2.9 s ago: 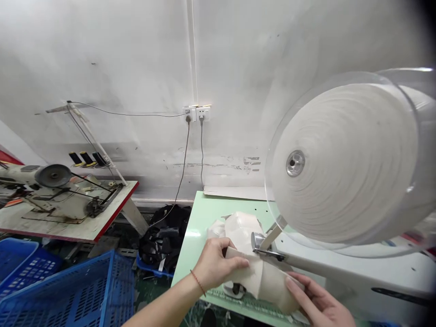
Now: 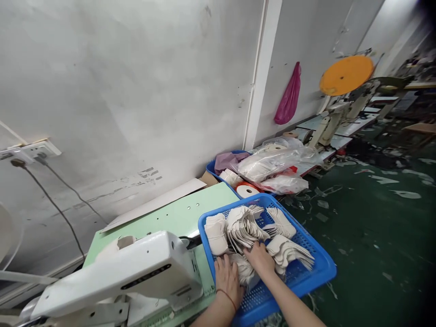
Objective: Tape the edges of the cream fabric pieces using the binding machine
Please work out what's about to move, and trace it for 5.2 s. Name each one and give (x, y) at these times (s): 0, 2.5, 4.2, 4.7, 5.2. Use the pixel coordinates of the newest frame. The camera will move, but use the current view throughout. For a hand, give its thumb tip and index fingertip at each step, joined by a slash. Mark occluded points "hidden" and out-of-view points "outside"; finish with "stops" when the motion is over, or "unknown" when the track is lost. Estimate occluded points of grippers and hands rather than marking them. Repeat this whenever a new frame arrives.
stack of cream fabric pieces: (241, 269) outside outside outside outside
left hand: (248, 290)/(234, 263) outside outside outside outside
right hand: (245, 247)/(253, 245) outside outside outside outside/(109, 325)

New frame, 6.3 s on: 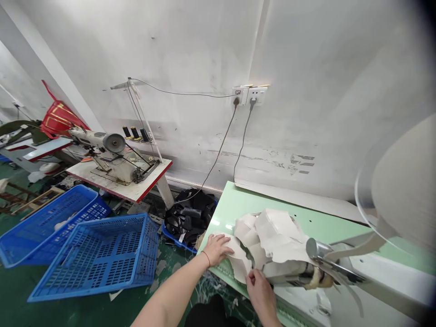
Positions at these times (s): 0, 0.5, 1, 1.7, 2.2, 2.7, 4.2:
chain of taped cream fabric pieces: (272, 236) (272, 236) (272, 236) (272, 236) (272, 236) (272, 223) (291, 202)
stack of cream fabric pieces: (235, 255) (227, 244) stops
single cream fabric piece: (241, 266) (283, 317) (321, 288) (309, 261) (294, 260) (293, 263) hidden
left hand: (227, 259)/(235, 253) outside/(282, 302) (314, 268)/(293, 263) (285, 236)/(287, 266) (298, 239)/(295, 243) (313, 247)/(308, 242) (291, 203)/(290, 213)

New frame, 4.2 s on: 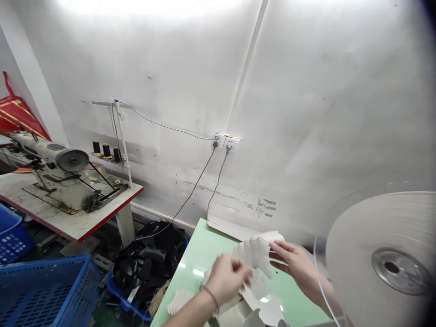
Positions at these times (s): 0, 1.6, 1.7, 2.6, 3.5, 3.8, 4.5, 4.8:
chain of taped cream fabric pieces: (259, 259) hidden hidden (291, 259) (258, 261) (247, 262) (227, 248) (224, 247)

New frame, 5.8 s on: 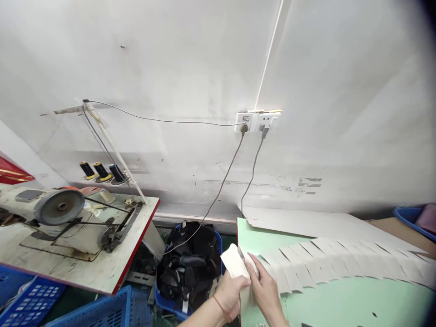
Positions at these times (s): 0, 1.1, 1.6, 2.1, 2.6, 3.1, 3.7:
chain of taped cream fabric pieces: (324, 261) (333, 261) (324, 261) (325, 260) (317, 265) (307, 269) (299, 272)
left hand: (251, 281)/(247, 257) (254, 268)/(254, 258) (251, 262)/(251, 255) (252, 257)/(256, 256) (257, 262)/(256, 256) (255, 263)/(254, 258) (259, 267)/(259, 258)
right hand: (250, 261)/(249, 254) (252, 266)/(250, 251) (249, 267)/(247, 250) (251, 266)/(248, 250) (259, 262)/(253, 249) (260, 261)/(253, 251) (264, 263)/(256, 248)

